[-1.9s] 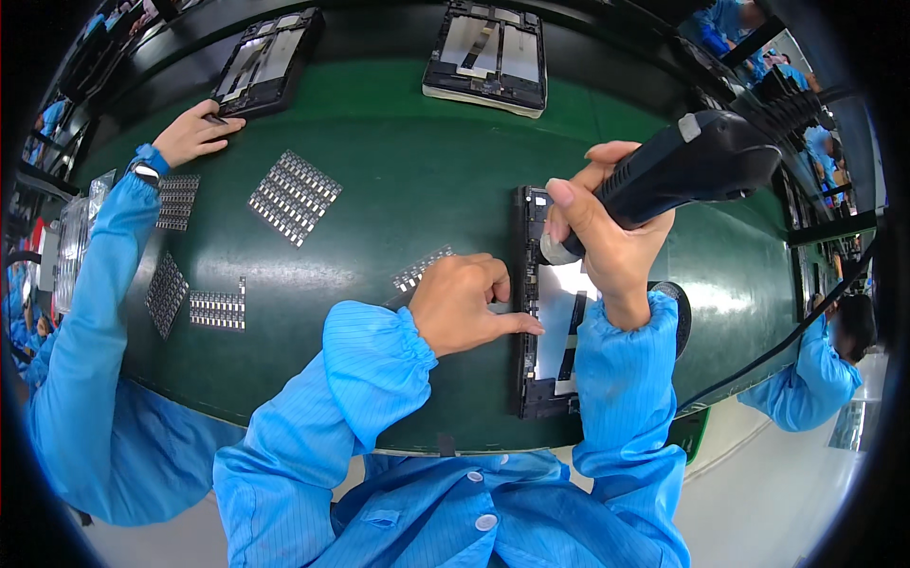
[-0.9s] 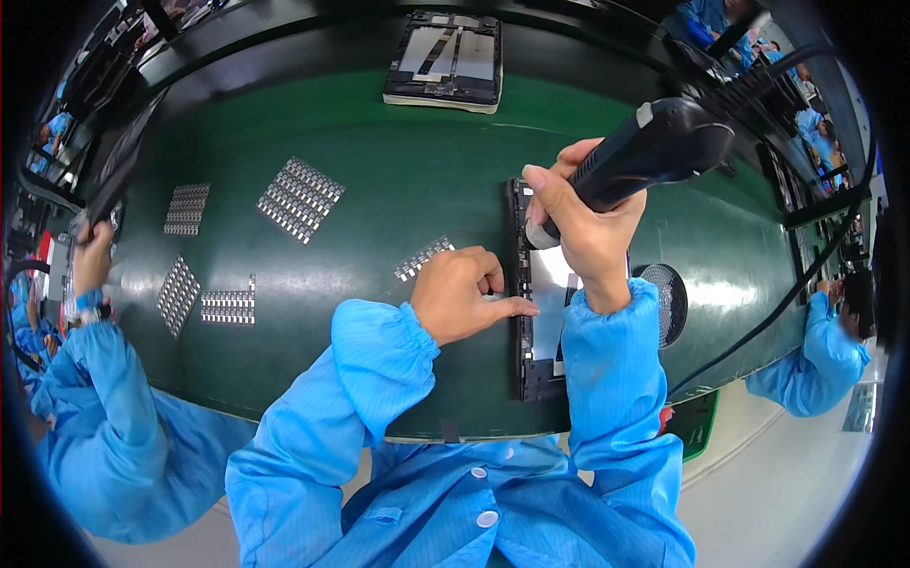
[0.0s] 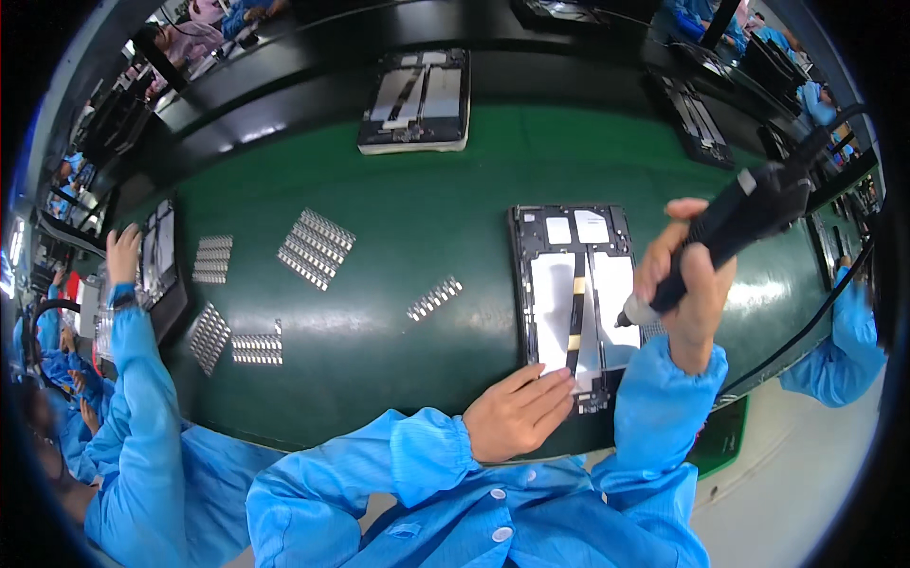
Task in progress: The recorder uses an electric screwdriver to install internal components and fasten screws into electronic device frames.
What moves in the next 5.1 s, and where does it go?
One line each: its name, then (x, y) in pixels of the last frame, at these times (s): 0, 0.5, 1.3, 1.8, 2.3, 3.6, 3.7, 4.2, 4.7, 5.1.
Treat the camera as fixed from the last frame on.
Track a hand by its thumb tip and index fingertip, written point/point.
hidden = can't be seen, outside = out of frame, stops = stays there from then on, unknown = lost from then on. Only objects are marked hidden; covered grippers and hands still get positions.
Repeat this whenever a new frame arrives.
black electric screwdriver: (718, 234) (639, 278) (631, 259) (715, 261) (736, 274) (737, 289) (756, 286) (763, 286) (748, 273) (736, 261)
black tablet frame: (574, 304) (551, 93) (518, 113) stops
black tablet frame with white edge: (415, 99) (415, 99) (396, 83) (533, 288) (556, 314) stops
small strip of metal brackets: (434, 298) (434, 298) (434, 298) (429, 298) (425, 298) (413, 317) (426, 316) (401, 315) stops
left hand: (551, 416)/(567, 395) (498, 154)/(501, 142) (325, 101)/(331, 74) (458, 351)/(489, 312) (414, 325)/(402, 311) (417, 337)/(403, 336) (457, 352)/(443, 353) (561, 396)/(556, 398) (568, 414)/(562, 412) (566, 413)/(564, 410)
right hand: (696, 244)/(671, 202) (586, 312)/(597, 256) (611, 293)/(617, 250) (649, 269)/(673, 238) (679, 265)/(702, 233) (660, 288)/(696, 260) (689, 282)/(715, 259) (716, 271)/(731, 261) (688, 265)/(705, 256) (672, 258)/(695, 243)

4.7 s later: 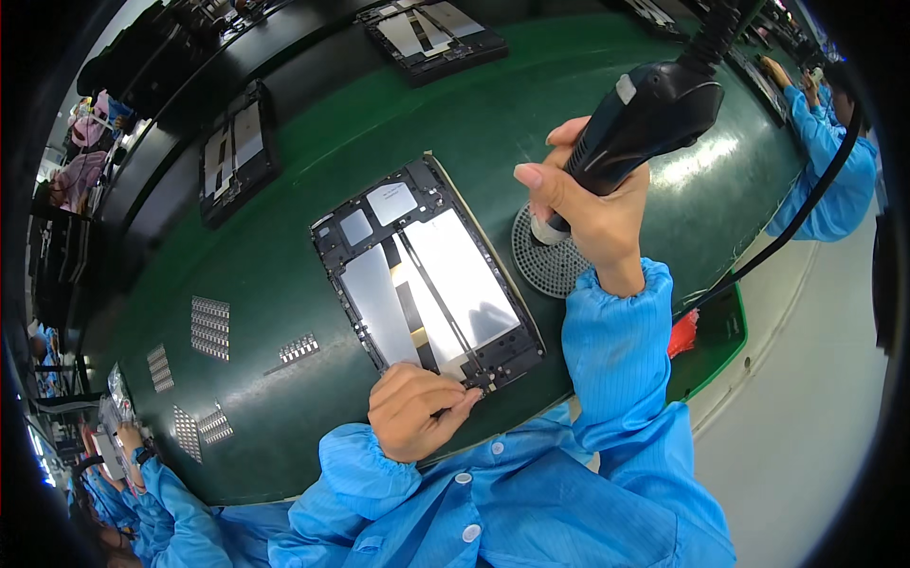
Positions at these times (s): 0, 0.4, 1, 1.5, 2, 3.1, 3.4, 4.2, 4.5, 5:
black electric screwdriver: (628, 139) (605, 131) (629, 167) (349, 196) (345, 191) (290, 211) (331, 196) (642, 151) (628, 142) (639, 139)
left hand: (475, 393)/(457, 397) (474, 391)/(459, 394) (319, 349)/(311, 341) (360, 290)/(359, 286) (365, 288)/(356, 289) (364, 285)/(360, 289) (345, 292)/(346, 292) (290, 362)/(277, 354) (295, 361)/(286, 353) (294, 365)/(287, 351)
right hand: (521, 173)/(550, 147) (500, 173)/(531, 137) (497, 195)/(541, 123) (287, 277)/(295, 214) (292, 266)/(295, 215) (265, 288)/(261, 240) (285, 264)/(290, 195) (540, 182)/(570, 146) (522, 179)/(551, 140) (520, 179)/(549, 139)

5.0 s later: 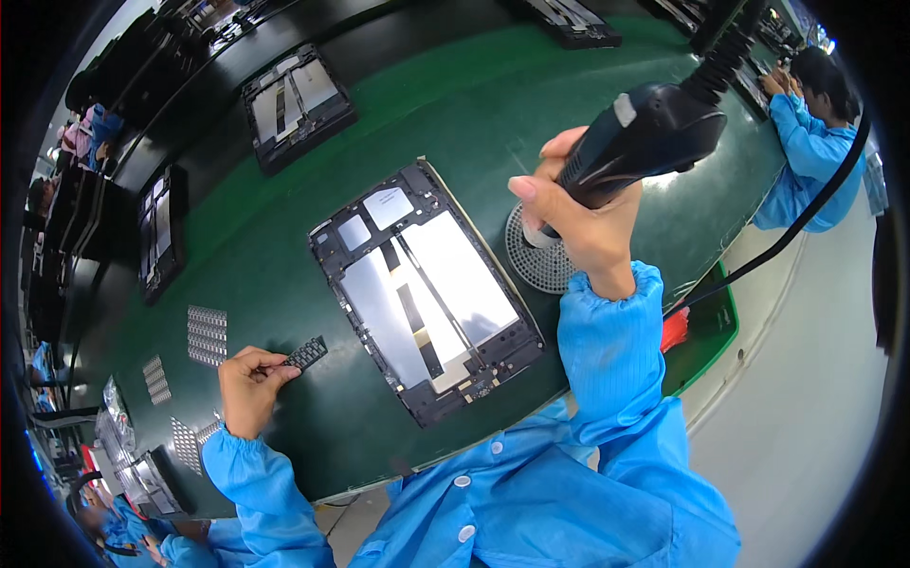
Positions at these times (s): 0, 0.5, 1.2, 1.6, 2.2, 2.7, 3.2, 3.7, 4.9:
black electric screwdriver: (628, 149) (619, 158) (616, 160) (422, 162) (287, 191) (282, 191) (302, 217) (567, 150) (421, 194)
black tablet frame with white edge: (424, 291) (424, 291) (424, 291) (424, 291) (424, 291) (424, 291) (424, 291) (419, 288) (265, 129)
black tablet frame: (296, 106) (296, 106) (296, 106) (296, 106) (296, 106) (296, 106) (296, 106) (296, 106) (193, 158)
small strip of metal brackets: (306, 354) (304, 350) (302, 347) (266, 346) stops
left hand: (292, 373)/(285, 359) (294, 372)/(280, 365) (296, 356)/(288, 346) (324, 324)/(324, 315) (325, 332)/(334, 317) (329, 335)/(336, 318) (326, 335)/(335, 317) (464, 412)/(456, 386) (171, 216)/(166, 191)
right hand: (514, 190)/(541, 151) (518, 185)/(544, 154) (515, 186)/(539, 156) (342, 226)/(357, 161) (257, 252)/(263, 204) (255, 261)/(261, 223) (262, 271)/(268, 225) (466, 167)/(504, 117) (403, 248)/(413, 178)

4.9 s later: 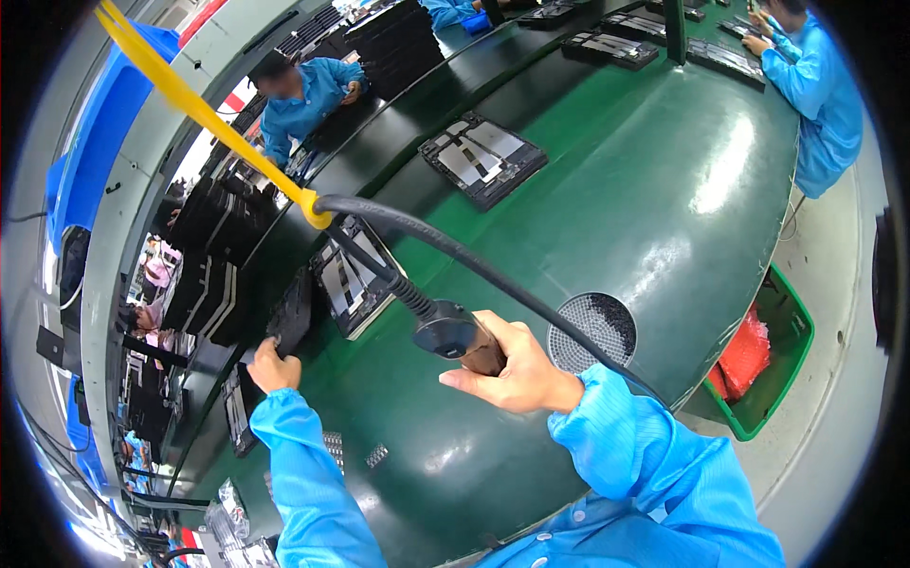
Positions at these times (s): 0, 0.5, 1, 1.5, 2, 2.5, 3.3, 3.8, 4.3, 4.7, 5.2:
black electric screwdriver: (458, 337) (504, 294) (585, 259) (574, 263) (573, 260) (570, 268) (387, 360) (362, 372) (369, 369) (367, 375) (372, 369)
black tablet frame: (291, 312) (352, 405) (479, 412) (482, 405) stops
left hand: (282, 358)/(273, 339) (319, 455)/(297, 442) (527, 503)/(508, 481) (506, 474)/(506, 469) (458, 461)/(450, 456) (427, 459)/(423, 452) (437, 411)/(432, 409) (438, 408)/(438, 411) stops
right hand: (453, 376)/(449, 326) (506, 322)/(486, 323) (618, 262)/(540, 264) (594, 277)/(536, 268) (592, 274)/(536, 266) (594, 279)/(534, 264) (393, 383)/(377, 355) (376, 382)/(350, 367) (383, 376)/(357, 369) (376, 385)/(363, 374) (387, 372)/(357, 369)

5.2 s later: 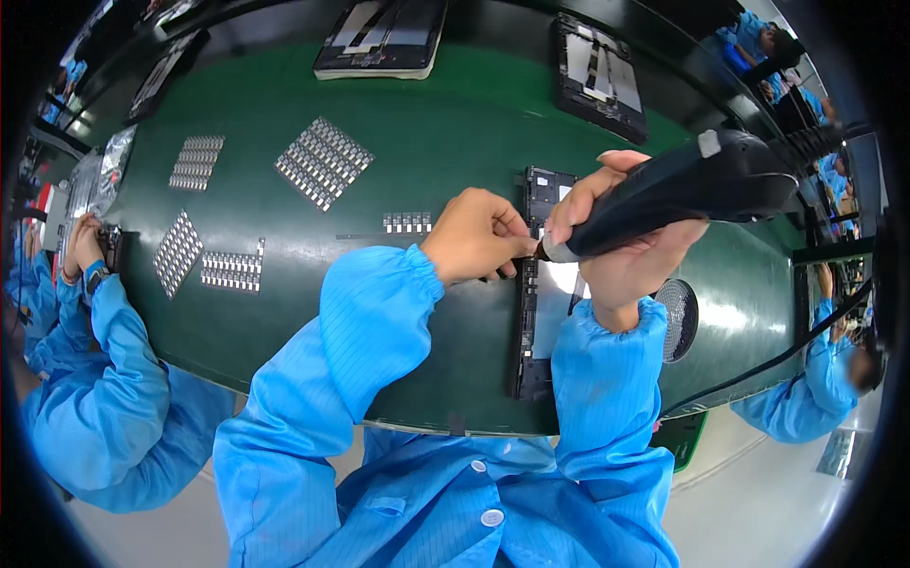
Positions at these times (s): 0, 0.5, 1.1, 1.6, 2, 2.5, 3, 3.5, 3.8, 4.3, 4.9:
black electric screwdriver: (668, 192) (764, 324) (757, 309) (777, 319) (727, 207) (676, 165) (679, 169) (671, 187) (730, 207) (756, 298) (666, 250)
black tablet frame: (573, 284) (573, 284) (573, 284) (573, 284) (573, 284) (573, 284) (573, 284) (573, 284) (573, 284) (574, 201) (492, 42)
black tablet frame: (600, 78) (600, 78) (600, 78) (600, 78) (600, 78) (600, 78) (600, 78) (600, 78) (600, 78) (600, 78) (458, 16)
small strip of metal brackets: (407, 223) (409, 233) (417, 243) (427, 248) (451, 248) hidden hidden hidden hidden (449, 250) (449, 250)
left hand: (532, 247)/(520, 247) (383, 246)/(374, 223) (392, 251)/(390, 233) (401, 255)/(397, 236) (434, 251)/(428, 244) (491, 272)/(489, 255) (481, 259)/(483, 250) (466, 270)/(489, 260) (462, 273)/(482, 256) (539, 295)/(570, 267) (448, 77)/(467, 57)
right hand: (718, 234)/(602, 150) (780, 361)/(756, 280) (764, 341)/(732, 269) (790, 363)/(758, 268) (768, 263)/(670, 148) (729, 204)/(613, 119) (734, 220)/(612, 132) (725, 250)/(596, 146) (776, 260)/(679, 137) (773, 337)/(726, 246) (672, 282)/(659, 242)

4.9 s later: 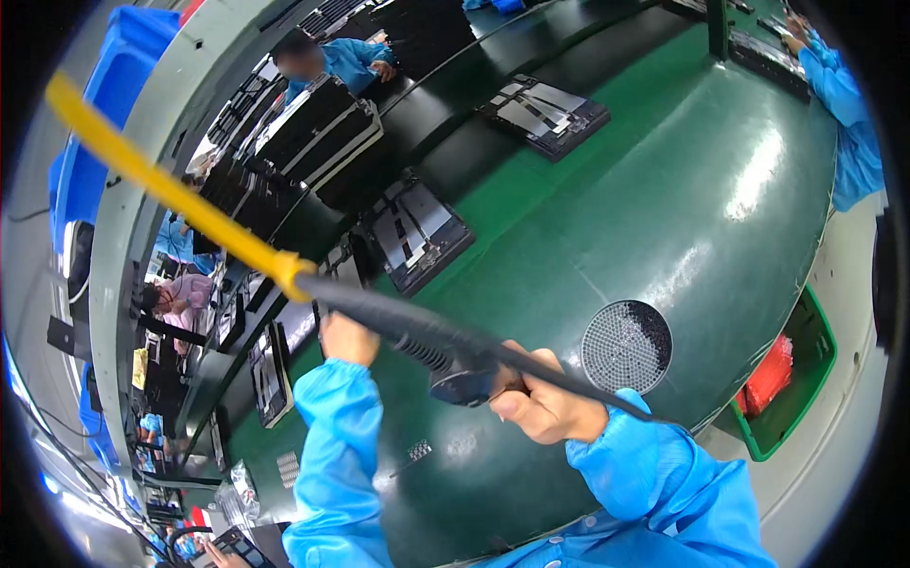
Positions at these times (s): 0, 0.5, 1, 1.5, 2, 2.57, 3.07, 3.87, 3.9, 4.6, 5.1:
black electric screwdriver: (472, 381) (473, 367) (575, 305) (656, 283) (640, 285) (643, 320) (413, 387) (391, 384) (391, 382) (394, 420) (535, 352)
black tablet frame: (341, 270) (318, 298) (367, 397) (515, 411) stops
left hand: (366, 328)/(362, 304) (305, 336)/(296, 317) (331, 449)/(311, 441) (556, 510)/(540, 482) (505, 470)/(506, 465) (469, 455)/(465, 446) (458, 412)/(455, 407) (461, 410)/(462, 413) (461, 410)/(462, 412) (462, 414)/(461, 418) (456, 413)/(453, 414)
right hand: (482, 406)/(478, 369) (488, 396)/(485, 367) (583, 335)/(543, 319) (698, 301)/(604, 265) (668, 310)/(593, 276) (712, 337)/(603, 265) (436, 421)/(395, 368) (405, 401)/(374, 368) (407, 398)/(375, 367) (406, 446)/(378, 396) (593, 386)/(475, 295)

